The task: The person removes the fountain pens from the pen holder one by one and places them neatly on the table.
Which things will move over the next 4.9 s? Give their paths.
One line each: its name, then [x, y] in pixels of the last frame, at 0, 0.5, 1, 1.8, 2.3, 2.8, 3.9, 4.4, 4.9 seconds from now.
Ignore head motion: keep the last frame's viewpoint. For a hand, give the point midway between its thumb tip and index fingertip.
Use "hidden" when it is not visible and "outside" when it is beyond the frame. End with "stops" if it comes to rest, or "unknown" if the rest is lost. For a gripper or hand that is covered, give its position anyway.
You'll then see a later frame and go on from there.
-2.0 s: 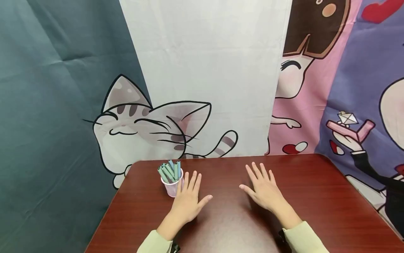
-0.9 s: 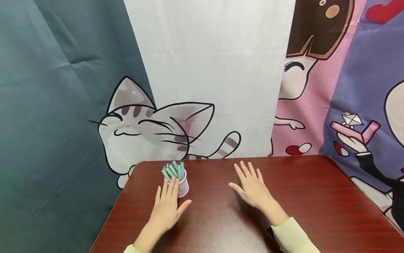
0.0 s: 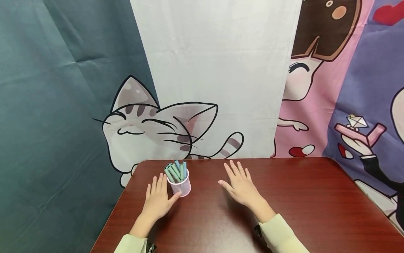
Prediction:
pink mesh pen holder: [181, 186] [182, 185] [181, 184] [186, 184] [192, 187] hidden [205, 200] [207, 202] [208, 204]
left hand: [171, 185] [173, 180] [174, 174] [181, 172] [187, 175] unknown
right hand: [222, 173] [215, 172] [209, 172] [206, 170] [206, 171] [207, 173] [216, 181] [217, 186] [216, 188]

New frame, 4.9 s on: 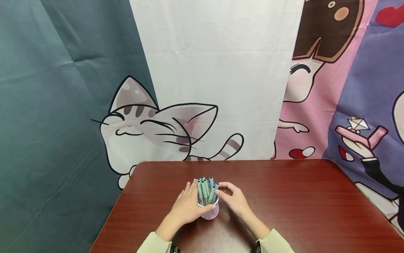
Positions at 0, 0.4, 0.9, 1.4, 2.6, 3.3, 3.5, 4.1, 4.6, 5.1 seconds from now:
blue fountain pen: [215, 195] [216, 197] [217, 194] [221, 185] [238, 187] [238, 197] [239, 197] [239, 204] [234, 212] [231, 215]
right hand: [216, 191] [215, 191] [219, 185] [225, 171] [238, 168] [236, 179] [237, 179] [235, 187] [230, 194] [228, 201]

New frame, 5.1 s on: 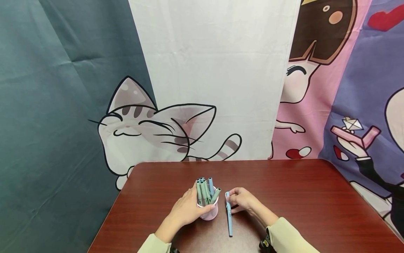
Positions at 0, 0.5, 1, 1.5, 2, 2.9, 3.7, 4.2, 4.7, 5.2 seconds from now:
right hand: [226, 201] [226, 201] [226, 201] [225, 200] [224, 201] [226, 202] [227, 193] [224, 188] [223, 186] [220, 189]

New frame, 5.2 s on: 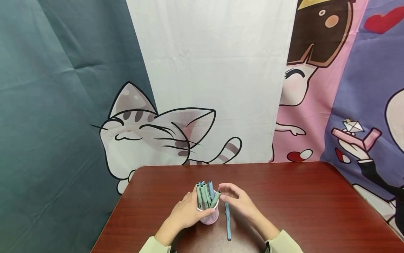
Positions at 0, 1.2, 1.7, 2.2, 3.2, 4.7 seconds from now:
green fountain pen: [215, 202] [214, 201] [214, 201] [214, 201] [219, 190] [246, 202]
right hand: [219, 192] [217, 195] [216, 196] [216, 197] [224, 180] [244, 185]

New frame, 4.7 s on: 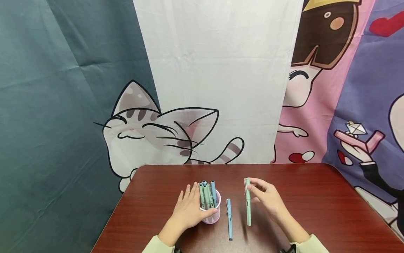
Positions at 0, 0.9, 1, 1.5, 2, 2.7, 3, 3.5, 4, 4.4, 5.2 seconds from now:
green fountain pen: [248, 202] [250, 211] [250, 212] [249, 216] [248, 219] [243, 219] stops
right hand: [247, 185] [246, 194] [245, 195] [244, 200] [243, 204] [241, 206] [241, 205] [241, 204] [239, 195] [235, 185] [218, 183]

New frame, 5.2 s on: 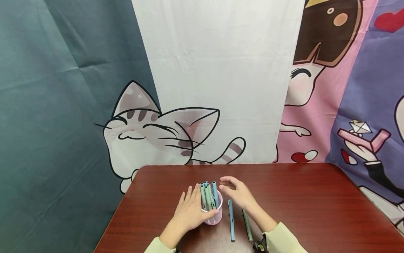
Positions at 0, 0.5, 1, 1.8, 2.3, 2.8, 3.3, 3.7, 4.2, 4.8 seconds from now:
blue fountain pen: [216, 197] [216, 197] [216, 197] [217, 196] [219, 191] [224, 185] [231, 185] [237, 189] [245, 193] [252, 199]
right hand: [220, 184] [215, 186] [213, 188] [214, 185] [218, 177] [225, 168] [231, 169] [238, 172] [246, 176] [252, 181]

